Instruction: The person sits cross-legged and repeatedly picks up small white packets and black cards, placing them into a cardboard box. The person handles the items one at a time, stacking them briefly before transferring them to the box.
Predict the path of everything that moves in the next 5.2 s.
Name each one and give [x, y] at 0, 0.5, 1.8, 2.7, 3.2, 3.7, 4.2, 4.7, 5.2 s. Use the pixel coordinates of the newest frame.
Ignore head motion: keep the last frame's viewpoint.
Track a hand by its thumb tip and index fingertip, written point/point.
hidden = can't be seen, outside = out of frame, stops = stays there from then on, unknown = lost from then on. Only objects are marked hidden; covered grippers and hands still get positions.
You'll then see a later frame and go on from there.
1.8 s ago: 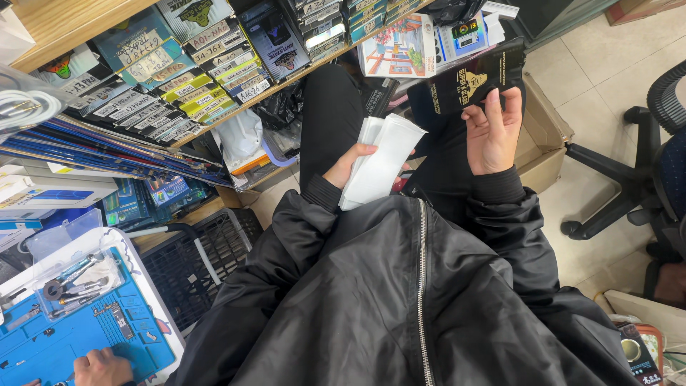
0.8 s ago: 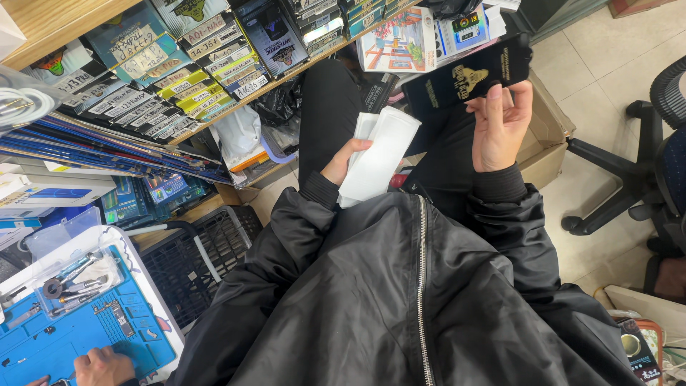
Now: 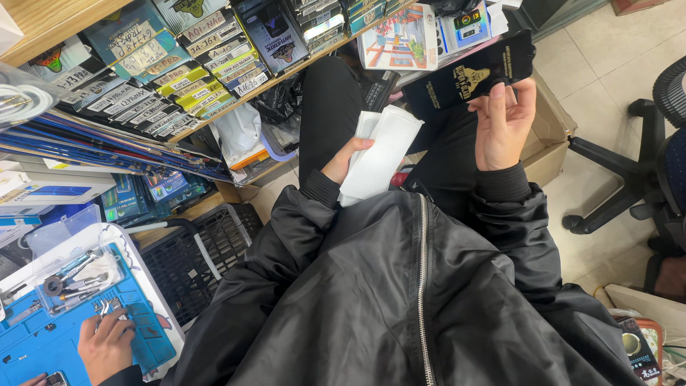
stack of white sleeves: [362, 157] [362, 157] [359, 154] [358, 152] [360, 153] [370, 154] [370, 153] [387, 125] [390, 118]
black card with gold logo: [469, 78] [452, 92] [409, 105] hidden hidden hidden hidden hidden hidden
white translucent sleeve: [382, 152] [381, 154] [375, 150] [375, 154] [386, 143] [397, 140] [519, 99] [513, 157] [486, 171]
left hand: [389, 137]/[402, 146] [385, 139]/[399, 150] [373, 126]/[397, 137] [372, 119]/[394, 133] [383, 123]/[402, 137] [385, 122]/[399, 131] [366, 130]/[395, 138] [383, 104]/[402, 119] [387, 100]/[401, 118]
right hand: [499, 86]/[502, 84] [484, 91]/[487, 88] [419, 120]/[431, 85] [402, 128]/[404, 113] [421, 111]/[423, 99] [406, 125]/[417, 117] [550, 81]/[547, 80] [517, 154]/[525, 153] [493, 171]/[499, 166]

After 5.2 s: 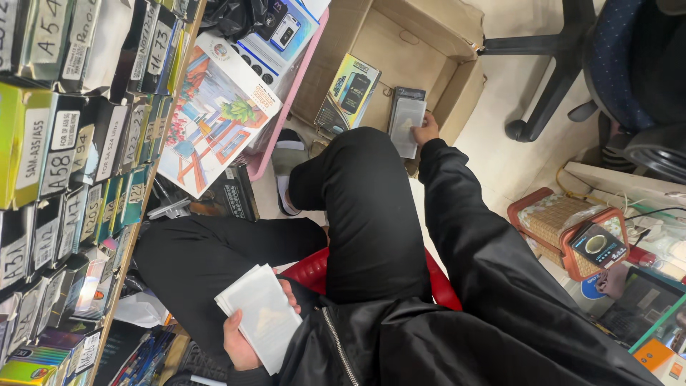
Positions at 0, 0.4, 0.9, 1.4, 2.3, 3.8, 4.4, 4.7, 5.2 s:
stack of white sleeves: [260, 316] [260, 318] [270, 335] [268, 354] outside [276, 371] [278, 354] [279, 354] [283, 372]
white translucent sleeve: hidden hidden hidden hidden [276, 376] [283, 346] [287, 341] [289, 333] [295, 351]
black card with gold logo: hidden hidden hidden hidden hidden hidden hidden [276, 321] [321, 281]
left hand: [241, 312]/[275, 273] [240, 314]/[275, 275] [274, 327]/[289, 299] [268, 354]/[264, 320] outside [266, 371]/[294, 330] [277, 352]/[288, 305] [279, 353]/[287, 304] [286, 370]/[318, 332]
right hand: [413, 126]/[418, 113] [417, 130]/[425, 117] [441, 86]/[444, 77] [253, 376]/[248, 369] [275, 316]/[274, 304] [282, 310]/[291, 308] [286, 321]/[287, 316] [286, 323]/[288, 319] [346, 267]/[350, 264]

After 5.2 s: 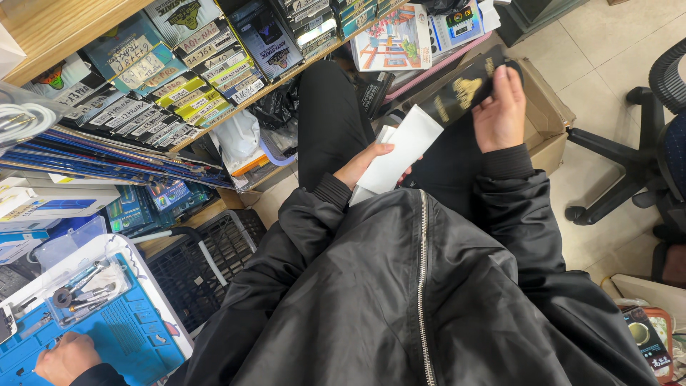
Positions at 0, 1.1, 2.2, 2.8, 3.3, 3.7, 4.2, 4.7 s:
stack of white sleeves: [374, 168] [367, 172] [365, 167] [365, 169] [361, 164] [365, 170] [363, 167] [362, 165]
white translucent sleeve: [400, 149] [375, 161] [363, 153] [366, 157] [356, 148] [365, 158] [361, 152] [360, 150]
black card with gold logo: [463, 90] [399, 125] [377, 106] [384, 112] [362, 101] [384, 112] [372, 105] [368, 103]
left hand: [394, 147]/[417, 154] [377, 130]/[400, 141] [354, 113]/[385, 117] [360, 119]/[389, 124] [339, 109]/[371, 108] [360, 119]/[391, 122] [349, 114]/[379, 112] [349, 113]/[379, 111]
right hand: [496, 70]/[498, 72] [431, 96]/[433, 76] [379, 158]/[366, 126] [394, 135]/[385, 102] [373, 157]/[364, 133] [413, 110]/[412, 81] [397, 134]/[384, 113] [398, 131]/[382, 118]

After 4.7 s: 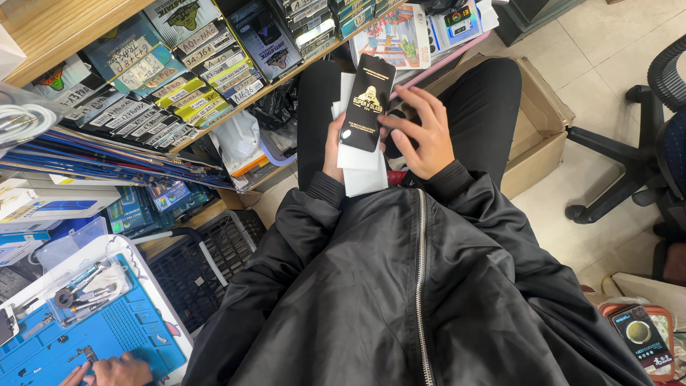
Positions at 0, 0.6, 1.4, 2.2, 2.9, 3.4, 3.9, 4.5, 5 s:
white translucent sleeve: [359, 150] [364, 156] [382, 156] [384, 155] [389, 150] [389, 150] [388, 150] [384, 154] [383, 155]
black card with gold logo: [367, 103] [381, 110] [398, 132] [401, 132] [450, 55] [418, 59] [413, 65] [407, 79] [403, 89]
left hand: [347, 113]/[377, 111] [357, 124]/[384, 125] [375, 127]/[383, 126] [384, 114]/[378, 110] [380, 128]/[373, 125] [380, 128]/[373, 123] [380, 128]/[372, 121] [379, 126]/[376, 128] [378, 125]/[375, 129]
right hand: [396, 131]/[380, 118] [411, 108]/[418, 85] [407, 112]/[402, 109] [411, 110]/[408, 110] [474, 54]/[481, 63] [440, 61]/[453, 65] [431, 67]/[449, 81] [426, 74]/[438, 61] [420, 84]/[428, 46]

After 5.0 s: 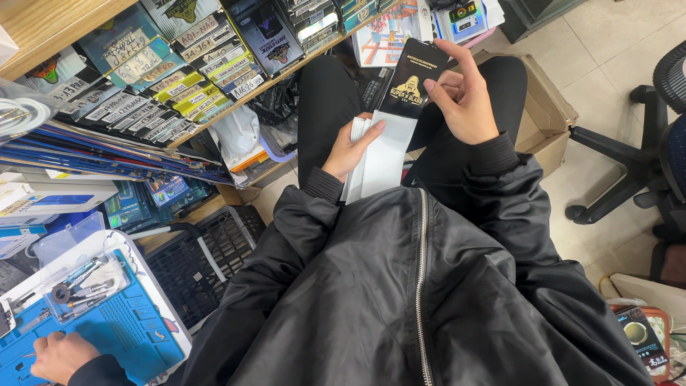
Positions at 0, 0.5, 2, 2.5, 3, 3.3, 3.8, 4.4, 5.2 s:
stack of white sleeves: [360, 162] [360, 162] [359, 161] [357, 159] [357, 160] [367, 166] [374, 166] [387, 134] [390, 128]
white translucent sleeve: [387, 153] [389, 153] [378, 154] [375, 153] [376, 155] [394, 127] [399, 107] [568, 95] [490, 154]
black card with gold logo: [409, 87] [410, 91] [392, 104] hidden hidden hidden hidden hidden hidden
left hand: [382, 123]/[379, 127] [382, 125]/[379, 129] [379, 120]/[375, 125] [382, 117]/[378, 116] [388, 118]/[382, 116] [392, 133]/[405, 131] [386, 131]/[388, 119] [386, 114]/[390, 113] [388, 113]/[391, 118]
right hand: [427, 82]/[436, 43] [427, 84]/[434, 45] [406, 103]/[405, 73] [393, 127]/[390, 107] [393, 136]/[389, 115] [417, 99]/[419, 90] [405, 109]/[399, 98] [582, 96]/[588, 86] [486, 166]/[497, 171]

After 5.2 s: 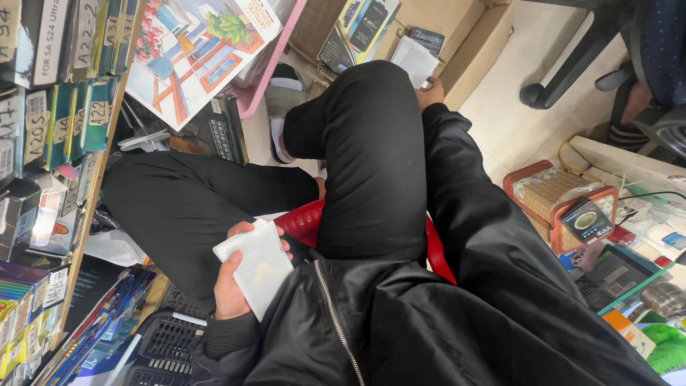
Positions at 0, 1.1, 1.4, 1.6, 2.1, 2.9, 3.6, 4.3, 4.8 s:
stack of white sleeves: [256, 266] [260, 361] [262, 367] [264, 371] [262, 383] [272, 333] [248, 344] [256, 345] [253, 351]
black card with gold logo: hidden hidden hidden hidden hidden [273, 317] [252, 326] [244, 335] [230, 350]
left hand: [240, 255]/[252, 231] [286, 358]/[277, 329] [287, 369]/[273, 336] [291, 374]/[277, 342] outside/[274, 346] [255, 333]/[267, 294] [197, 335]/[226, 312] [215, 348]/[241, 298] [207, 346]/[249, 314]
right hand: [413, 87]/[429, 78] [257, 327]/[255, 327] [261, 366]/[256, 374] [270, 364]/[265, 370] [276, 353]/[270, 350] [280, 310]/[280, 302] [257, 318]/[260, 306] [244, 353]/[231, 330] outside/[183, 365]

